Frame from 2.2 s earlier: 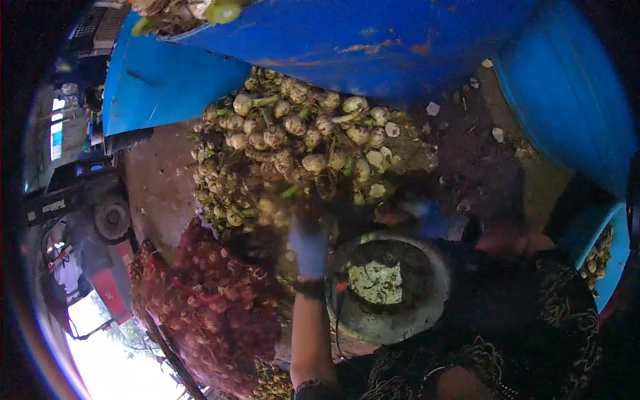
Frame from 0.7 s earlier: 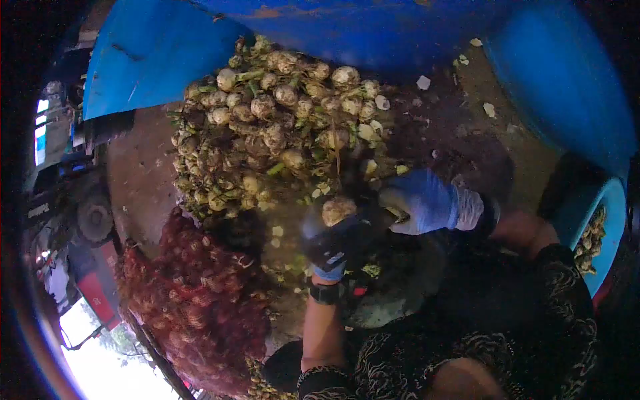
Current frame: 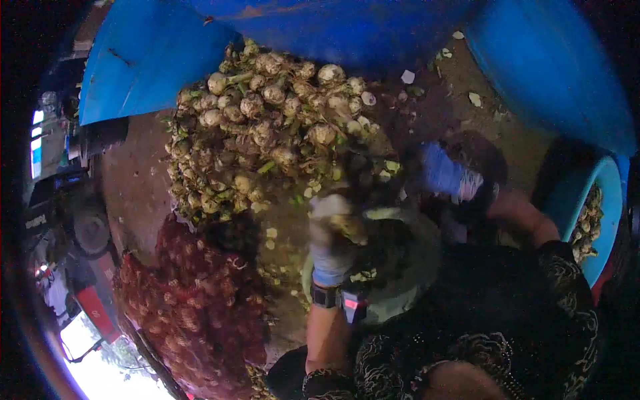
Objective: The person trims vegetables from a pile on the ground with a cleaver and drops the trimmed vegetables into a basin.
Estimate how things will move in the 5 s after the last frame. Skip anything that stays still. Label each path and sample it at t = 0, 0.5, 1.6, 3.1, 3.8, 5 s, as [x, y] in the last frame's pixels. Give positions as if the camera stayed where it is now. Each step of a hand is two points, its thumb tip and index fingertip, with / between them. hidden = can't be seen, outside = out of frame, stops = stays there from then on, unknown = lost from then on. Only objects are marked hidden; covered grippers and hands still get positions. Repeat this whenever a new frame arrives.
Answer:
metal cleaver: [385, 160] [360, 134] [346, 170] [377, 171] [373, 159] [373, 189]
pale muddy bulb vegetable: [283, 156] [283, 156] [337, 157] [344, 196] [382, 233] hidden
small muddy bulb vegetable: hidden hidden [291, 151] [291, 151] [285, 148] [373, 203]
left hand: [333, 215]/[345, 194] [351, 206]/[349, 195] [335, 176]/[318, 151] [345, 193]/[347, 177] [292, 165]/[295, 142] [394, 219]/[383, 189]
right hand: [404, 171]/[405, 156] [381, 177]/[381, 159] [395, 168]/[405, 154] [396, 189]/[402, 181] [404, 180]/[408, 172] [405, 190]/[402, 173]

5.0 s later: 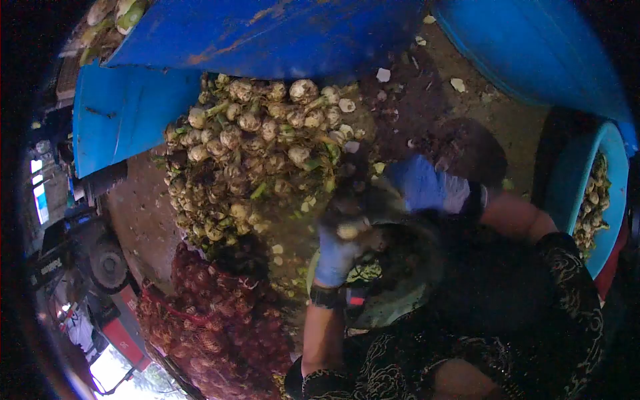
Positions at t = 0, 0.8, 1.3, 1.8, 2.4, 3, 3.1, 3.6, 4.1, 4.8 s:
metal cleaver: [358, 203] [365, 139] [369, 156] [375, 120] [352, 240] [386, 166] [404, 166] [372, 221] [369, 205] [377, 193]
large bulb vegetable with green stalk: [299, 155] [299, 155] [299, 155] [348, 149] [343, 212] [372, 250] [354, 230] [354, 212] [309, 208] [338, 242]
left hand: [378, 234]/[365, 204] [353, 213]/[348, 200] [337, 174]/[328, 155] [336, 186]/[324, 155] [364, 235]/[355, 209] [370, 244]/[368, 225] [377, 244]/[364, 211] [378, 241]/[365, 206] [273, 215]/[314, 181] [331, 246]/[328, 229]
right hand: [390, 200]/[386, 182] [389, 192]/[384, 171] [398, 171]/[388, 166] [400, 162]/[397, 140] [401, 218]/[388, 198] [416, 177]/[412, 164] [415, 168]/[414, 157] [401, 200]/[395, 190] [405, 202]/[395, 185] [403, 199]/[400, 193]

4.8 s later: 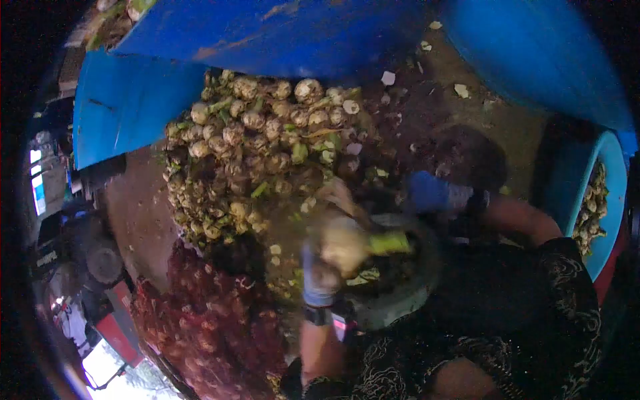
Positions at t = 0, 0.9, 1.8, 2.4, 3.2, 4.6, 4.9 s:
metal cleaver: [378, 195] [341, 187] [356, 234] [358, 233] [367, 177] [352, 212] [351, 229]
small muddy bulb vegetable: hidden [292, 190] [354, 210] [328, 211] hidden hidden hidden
round pale bulb vegetable: hidden hidden [307, 176] [307, 176] [301, 179] [340, 192] [347, 202]
left hand: [334, 247]/[331, 230] [310, 201]/[291, 181] [368, 237]/[360, 208] [299, 204]/[327, 176] [313, 184]/[309, 176] [363, 206]/[339, 179] [359, 222]/[366, 203]
right hand: [404, 203]/[401, 196] [387, 191]/[389, 177] [394, 210]/[396, 192] [403, 230]/[391, 214] [407, 196]/[409, 181] [392, 205]/[387, 181] [398, 211]/[390, 186]

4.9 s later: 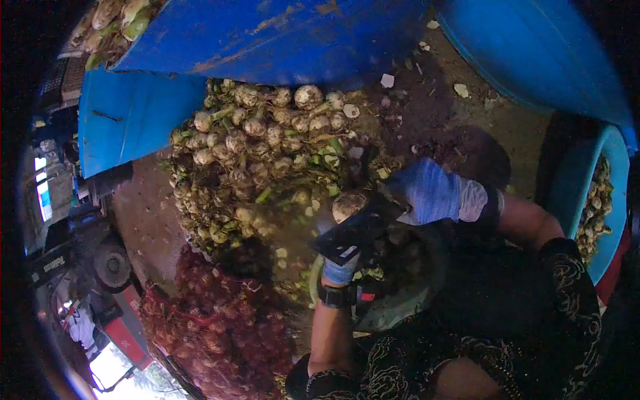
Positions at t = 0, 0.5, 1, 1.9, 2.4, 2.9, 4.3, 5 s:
metal cleaver: [352, 234] [361, 231] [394, 172] [386, 187] [377, 154] [356, 199] [396, 203] [371, 121]
round pale bulb vegetable: [349, 207] [350, 222] [324, 255] [358, 278] [375, 291] hidden hidden hidden
pale muddy bulb vegetable: hidden hidden hidden hidden hidden [332, 178] [363, 217] [305, 234]
left hand: [360, 227]/[366, 208] [372, 243]/[370, 222] [280, 265]/[317, 246] [333, 261]/[339, 240] [370, 170]/[348, 166] [346, 180]/[322, 159] [385, 241]/[376, 207] [302, 253]/[312, 207]
right hand: [398, 216]/[389, 191] [395, 220]/[397, 199] [420, 185]/[421, 178] [415, 208]/[414, 198] [403, 184]/[398, 164] [394, 191]/[395, 173] [398, 219]/[379, 195] [384, 198]/[371, 176]

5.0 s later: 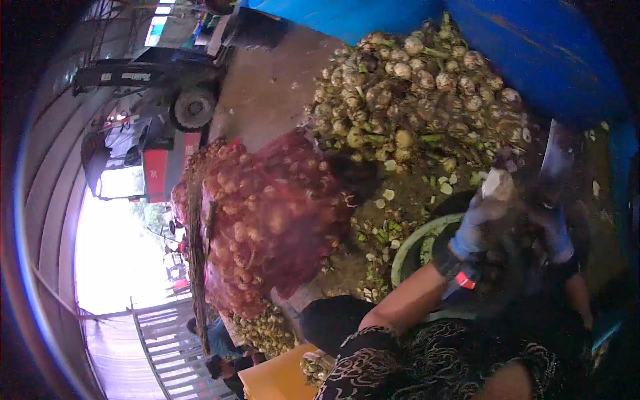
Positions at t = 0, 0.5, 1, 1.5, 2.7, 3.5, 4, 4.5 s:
metal cleaver: [558, 155] [536, 176] [517, 200] [517, 185] [529, 171] [504, 191] [501, 187] [481, 213]
pale muddy bulb vegetable: [497, 187] [497, 240] hidden hidden hidden hidden hidden hidden
pale muddy bulb vegetable: hidden [457, 162] [457, 162] [455, 159] [502, 171] [509, 245] hidden hidden
bulb vegetable with long stalk: hidden hidden [419, 136] [419, 136] [419, 136] [419, 136] [409, 137] [478, 185]
left hand: [492, 198]/[509, 174] [507, 224]/[513, 221] [489, 246]/[498, 229] [454, 179]/[463, 155] [488, 162]/[505, 164] [500, 238]/[504, 209] [422, 132]/[412, 127] [464, 186]/[481, 193]
right hand: [531, 212]/[530, 191] [539, 202]/[534, 173] [526, 230]/[525, 208] [526, 228]/[529, 198] [528, 213]/[527, 186] [517, 221]/[520, 200] [512, 222]/[511, 208] [514, 221]/[527, 211]

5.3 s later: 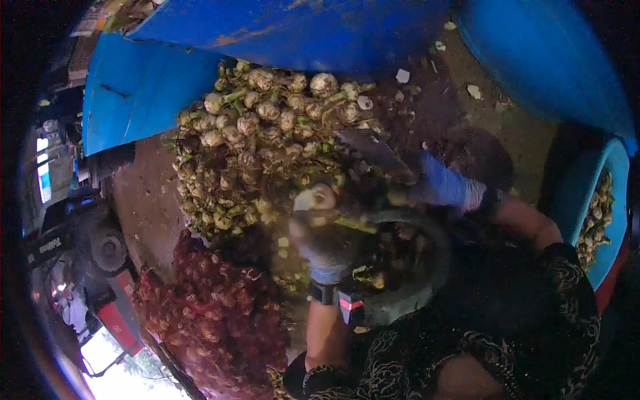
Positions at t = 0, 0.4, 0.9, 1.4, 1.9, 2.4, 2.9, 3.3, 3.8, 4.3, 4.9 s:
metal cleaver: [375, 153] [369, 149] [364, 196] [356, 178] [367, 158] [373, 195] [353, 244] [383, 161] [374, 144] [370, 165] [369, 191]
bulb vegetable with long stalk: [317, 203] [346, 236] [332, 252] hidden hidden hidden hidden hidden hidden hidden hidden
round pale bulb vegetable: hidden hidden hidden [242, 159] [278, 190] [305, 220] [349, 211] [378, 239] [360, 227] [370, 227] hidden
left hand: [282, 215]/[325, 189] [312, 219]/[353, 192] [324, 242]/[340, 220] [259, 167]/[248, 144] [285, 190]/[270, 178] [332, 214]/[305, 207] [363, 226]/[356, 202] [386, 252]/[383, 215] [328, 213]/[348, 199] [364, 199]/[362, 188] [292, 163]/[272, 151]
right hand: [399, 199]/[388, 175] [396, 195]/[380, 158] [399, 208]/[391, 194] [398, 204]/[385, 183] [393, 201]/[369, 155] [392, 212]/[381, 182] [403, 221]/[403, 202] [416, 169]/[415, 157] [394, 187]/[390, 167] [399, 186]/[392, 161] [407, 207]/[401, 190]

